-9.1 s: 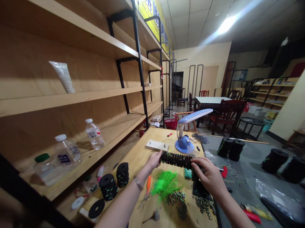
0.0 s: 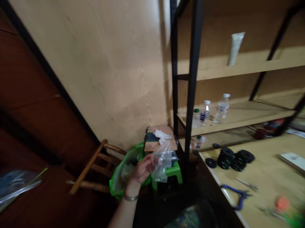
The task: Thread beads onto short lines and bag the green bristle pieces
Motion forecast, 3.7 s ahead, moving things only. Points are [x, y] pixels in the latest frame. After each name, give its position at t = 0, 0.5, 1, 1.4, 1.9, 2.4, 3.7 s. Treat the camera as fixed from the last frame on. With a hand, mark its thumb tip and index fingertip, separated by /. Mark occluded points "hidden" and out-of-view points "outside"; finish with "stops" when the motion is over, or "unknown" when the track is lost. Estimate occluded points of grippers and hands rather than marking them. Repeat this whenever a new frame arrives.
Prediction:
clear plastic zip bag: [162, 161] [223, 223] outside outside outside outside outside
left hand: [153, 158]/[154, 160] outside outside outside outside outside outside

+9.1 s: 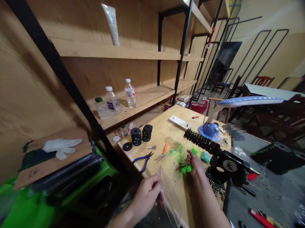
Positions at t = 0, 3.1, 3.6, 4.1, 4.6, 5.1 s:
clear plastic zip bag: [169, 201] [184, 175] [183, 181] [170, 169] [163, 156] [154, 163]
large bunch of green bristles: [186, 163] [179, 181] [177, 181] [168, 170] [161, 162] [149, 171]
left hand: [165, 181]/[162, 192] [175, 162]/[172, 153] [174, 175]/[164, 163] [164, 182]/[167, 183] [155, 151]/[153, 153] [148, 157]/[143, 161]
right hand: [188, 148]/[188, 150] [173, 164]/[171, 166] [177, 164]/[171, 165] unknown

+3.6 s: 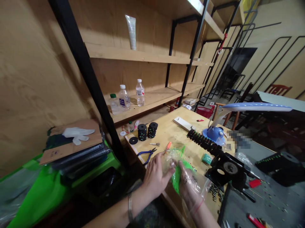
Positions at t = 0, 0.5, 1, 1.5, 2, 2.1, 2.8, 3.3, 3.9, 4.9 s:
clear plastic zip bag: [183, 176] [171, 164] [167, 149] [158, 154] [152, 157] [151, 157] [157, 156] [166, 165] [165, 170] [162, 169]
large bunch of green bristles: [177, 175] [170, 164] [164, 155] [153, 159] [147, 160] [147, 160] [151, 156] [159, 167] [161, 172] [152, 176]
left hand: [175, 169]/[167, 158] [165, 174]/[168, 175] [160, 144]/[157, 146] [153, 148]/[149, 150] [146, 153]/[142, 157] [144, 154]/[140, 158] [148, 155]/[145, 158] [162, 162]/[158, 164] [166, 164]/[164, 165] [156, 168]/[152, 172]

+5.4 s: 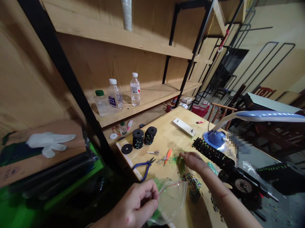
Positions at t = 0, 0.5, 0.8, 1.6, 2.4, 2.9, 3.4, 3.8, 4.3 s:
clear plastic zip bag: [169, 201] [171, 202] [170, 200] [179, 197] [174, 218] [172, 210] [171, 207] stops
large bunch of green bristles: [155, 212] [157, 214] [156, 213] [166, 203] [165, 205] [164, 207] [164, 205] [164, 205] [162, 199]
small tuft of green bristles: [182, 162] [180, 163] [179, 163] [203, 162] hidden hidden hidden hidden hidden
left hand: [160, 201]/[153, 206] [162, 203]/[155, 207] [165, 199]/[157, 203] [174, 195]/[169, 193] [175, 211]/[172, 210] [164, 212]/[156, 211] [162, 211]/[154, 211] [161, 212]/[154, 211] [159, 215]/[154, 213]

